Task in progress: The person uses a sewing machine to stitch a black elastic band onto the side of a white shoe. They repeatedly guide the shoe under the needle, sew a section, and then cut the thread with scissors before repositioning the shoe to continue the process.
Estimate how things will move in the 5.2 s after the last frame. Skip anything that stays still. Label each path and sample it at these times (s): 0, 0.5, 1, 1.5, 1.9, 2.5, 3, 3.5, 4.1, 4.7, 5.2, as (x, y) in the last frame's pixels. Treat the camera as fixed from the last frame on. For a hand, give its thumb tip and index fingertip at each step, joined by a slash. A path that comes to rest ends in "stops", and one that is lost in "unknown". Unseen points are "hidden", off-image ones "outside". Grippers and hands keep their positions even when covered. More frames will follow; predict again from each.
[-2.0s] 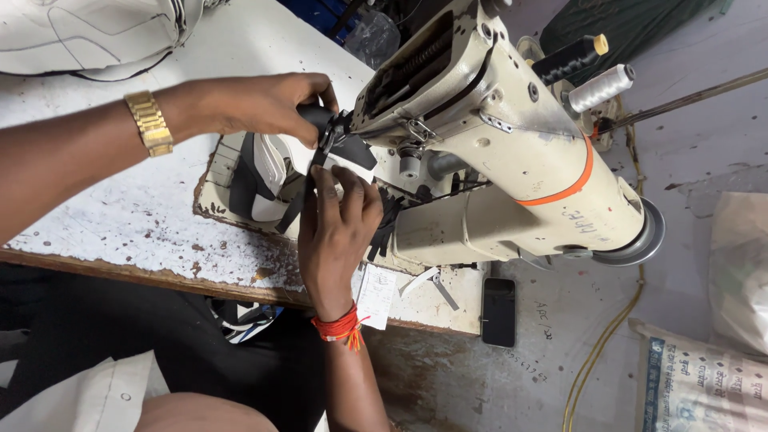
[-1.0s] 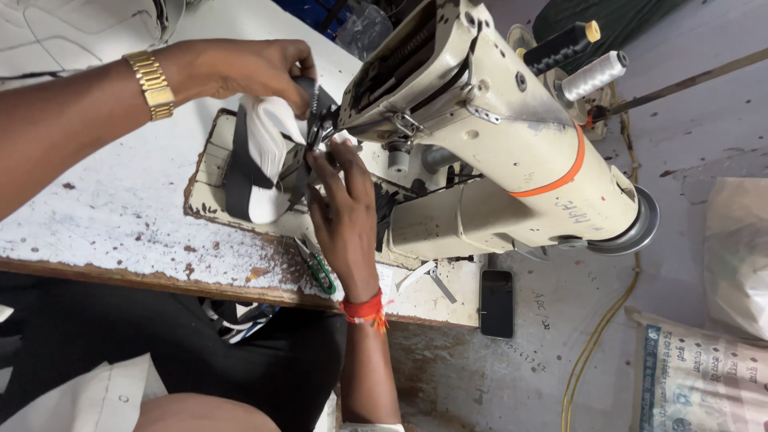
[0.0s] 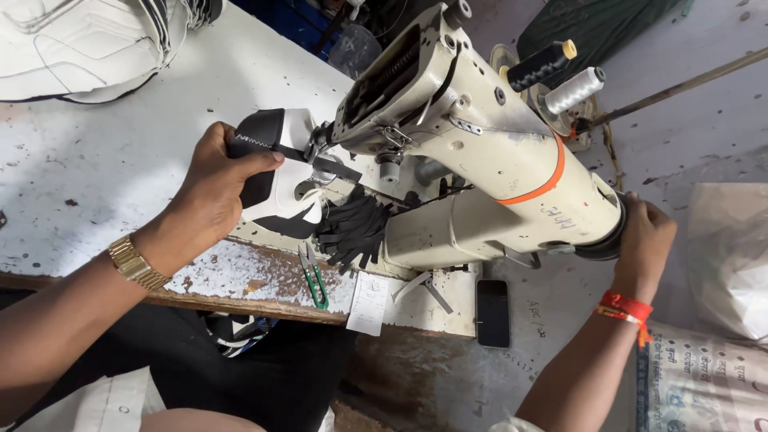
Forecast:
white and black shoe upper: (282, 168) (284, 168) (287, 171) (299, 188) (283, 183) (280, 147) (291, 126) (282, 132) stops
white and black shoe upper: hidden hidden hidden hidden hidden hidden hidden outside (48, 169) (261, 281) (288, 197)
black elastic strip: (318, 162) (318, 159) (320, 159) (320, 170) (303, 160) (312, 121) (328, 100) stops
left hand: (277, 157)/(246, 143) (280, 162)/(245, 147) (279, 155)/(242, 140) (278, 201)/(283, 168) (269, 213)/(269, 171) (287, 167)/(284, 123) (290, 163)/(290, 112) outside (92, 219)/(94, 216) (254, 290)/(248, 272) (291, 168)/(278, 163)
right hand: (638, 197)/(629, 200) (639, 202)/(618, 213) (526, 296)/(518, 280) (306, 248)/(322, 210) (317, 221)/(316, 195) (330, 186)/(327, 153) (334, 198)/(342, 156) (307, 293)/(306, 268) (297, 300)/(302, 267) (301, 284)/(309, 263) (323, 182)/(327, 177)

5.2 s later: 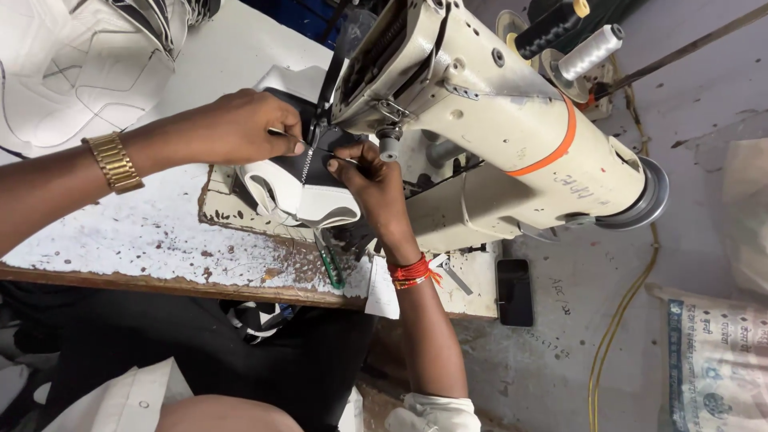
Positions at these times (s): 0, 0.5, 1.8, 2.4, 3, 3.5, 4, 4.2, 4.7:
white and black shoe upper: (294, 96) (294, 96) (354, 59) (356, 27) hidden hidden hidden hidden hidden
white and black shoe upper: (300, 182) (301, 166) (300, 154) stops
black elastic strip: (332, 74) (332, 74) hidden (383, 9) hidden hidden hidden hidden hidden
black elastic strip: hidden hidden hidden hidden hidden hidden hidden (347, 245) (314, 256)
green thread snips: (329, 262) (329, 262) (423, 138) (380, 211) (348, 265) (346, 265) (346, 265) (346, 265) hidden
left hand: (300, 154)/(288, 150) (300, 125)/(292, 123) (345, 68)/(337, 44) (353, 36)/outside (204, 199)/(193, 186) (208, 200)/(197, 185) (218, 205)/(210, 192) (303, 243)/(304, 223) (312, 243)/(302, 251)
right hand: (333, 165)/(337, 160) (339, 139)/(340, 136) (423, 156)/(427, 131) (396, 149)/(399, 141) (368, 235)/(373, 219) (366, 214)/(362, 196) (372, 210)/(373, 200) (369, 219)/(383, 206) (325, 232)/(329, 216)

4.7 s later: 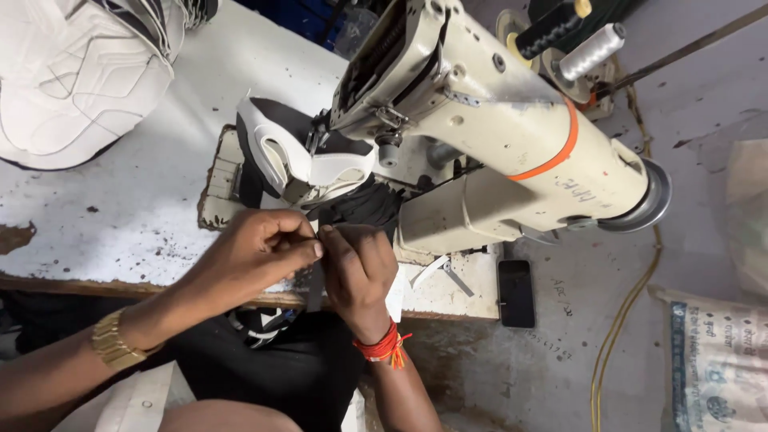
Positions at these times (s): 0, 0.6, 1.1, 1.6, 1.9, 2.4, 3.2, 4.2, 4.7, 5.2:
white and black shoe upper: (302, 158) (304, 171) (304, 170) (304, 168) (303, 170) (300, 169) (296, 168) (290, 159) (295, 173) (284, 167)
black elastic strip: (317, 264) (325, 204) (321, 196) (320, 196) (315, 198) (317, 196) (312, 195) (282, 190) (313, 174) (307, 171)
left hand: (315, 251)/(305, 259) (302, 153)/(304, 119) (315, 154)/(314, 117) (322, 154)/(315, 118) (322, 157)/(314, 119) (315, 157)/(314, 119) (314, 156)/(316, 118) (304, 157)/(323, 121) (313, 160)/(316, 120) (308, 154)/(317, 119)
right hand: (328, 239)/(332, 224) (331, 191)/(333, 172) (325, 187)/(331, 165) (323, 186)/(327, 165) (323, 187)/(325, 162) (319, 181)/(321, 159) (319, 197)/(318, 156) (289, 199)/(306, 156) (314, 188)/(314, 164) (316, 189)/(309, 168)

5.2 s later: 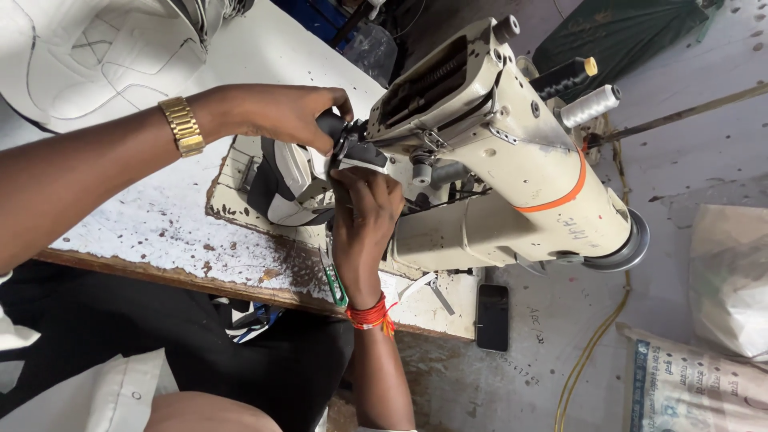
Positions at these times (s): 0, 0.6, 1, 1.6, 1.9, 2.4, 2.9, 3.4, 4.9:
white and black shoe upper: (306, 166) (305, 166) (306, 155) (299, 157) (305, 164) (311, 160) (310, 157) (320, 159) (314, 125)
black elastic strip: (332, 174) (316, 193) (330, 164) (331, 177) (344, 163) (349, 158) (349, 150) (348, 150) (359, 112)
left hand: (332, 157)/(342, 125) (327, 156)/(346, 128) (328, 137)/(343, 109) (322, 128)/(313, 109) (310, 154)/(278, 137) (317, 163)/(282, 148) (316, 159)/(283, 143) (309, 144)/(321, 137) (321, 155)/(329, 110)
right hand: (338, 192)/(336, 172) (316, 208)/(331, 173) (319, 203)/(335, 163) (351, 218)/(372, 184) (450, 253)/(485, 234) (616, 256)/(635, 244) (647, 227)/(623, 223) (615, 267)/(635, 265) (352, 184)/(355, 152)

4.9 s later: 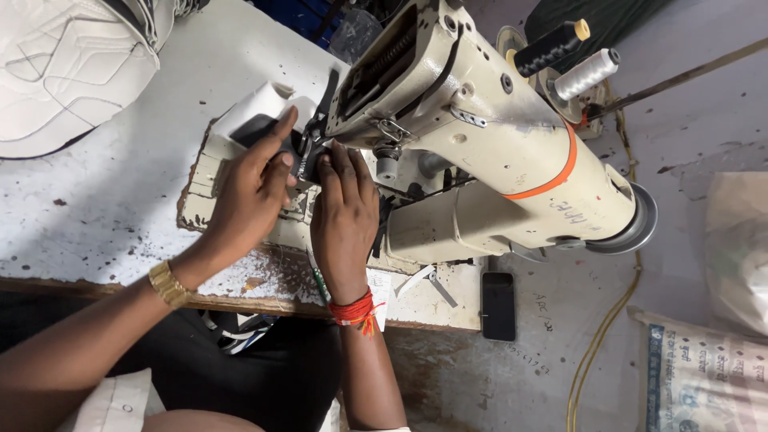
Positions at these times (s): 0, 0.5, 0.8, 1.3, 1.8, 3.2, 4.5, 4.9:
white and black shoe upper: (276, 130) (291, 131) (291, 131) (291, 131) (291, 131) (291, 131) (343, 74) (342, 53)
white and black shoe upper: hidden hidden (9, 51) (196, 252) (266, 277) (292, 174) (301, 174) (301, 174)
black elastic strip: (322, 110) (329, 109) (329, 109) (329, 109) (329, 109) hidden hidden (371, 33)
green thread snips: (320, 283) (320, 283) (320, 283) (320, 283) (320, 283) (320, 283) (387, 151) (363, 214)
left hand: (290, 160)/(294, 111) (235, 148)/(239, 113) outside (223, 277)/(224, 261) (246, 296)/(242, 277) (285, 120)/(276, 121) (343, 82)/(332, 59) (346, 66)/(330, 35)
right hand: (328, 188)/(326, 154) (321, 251)/(329, 205) (319, 315)/(328, 280) (259, 321)/(275, 263) (302, 294)/(308, 276) (356, 218)/(360, 209) (388, 170)/(391, 170) (382, 172)/(385, 161)

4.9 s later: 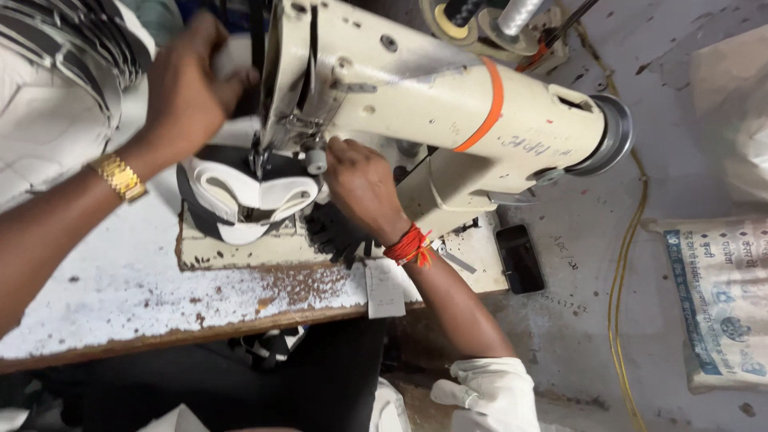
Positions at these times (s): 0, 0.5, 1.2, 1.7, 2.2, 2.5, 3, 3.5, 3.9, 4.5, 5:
white and black shoe upper: (250, 194) (250, 194) (250, 194) (250, 194) (250, 194) (246, 207) (234, 206) (232, 205) (231, 203) (228, 202) (215, 205)
black elastic strip: hidden hidden hidden (297, 257) (268, 250) (260, 237) (256, 237) (256, 234) (240, 237) (229, 236) (240, 228)
green thread snips: (321, 218) (321, 287) (325, 306) stops
left hand: (257, 81)/(229, 57) (152, 204)/(132, 196) (186, 270)/(175, 266) (294, 283)/(284, 285) (218, 170)/(221, 158) (243, 188)/(240, 164) (248, 189)/(248, 162) (253, 193)/(249, 162) (258, 189)/(249, 161) (249, 188)/(256, 157) (247, 183)/(251, 160)
right hand: (331, 171)/(330, 160) (324, 296)/(334, 275) (348, 251)/(346, 241) (320, 257)/(337, 237) (272, 229)/(269, 211) (264, 231)/(256, 205) (261, 224)/(250, 198) (266, 223)/(249, 195) (275, 234)/(245, 200) (256, 237)/(241, 193) (248, 230)/(235, 196)

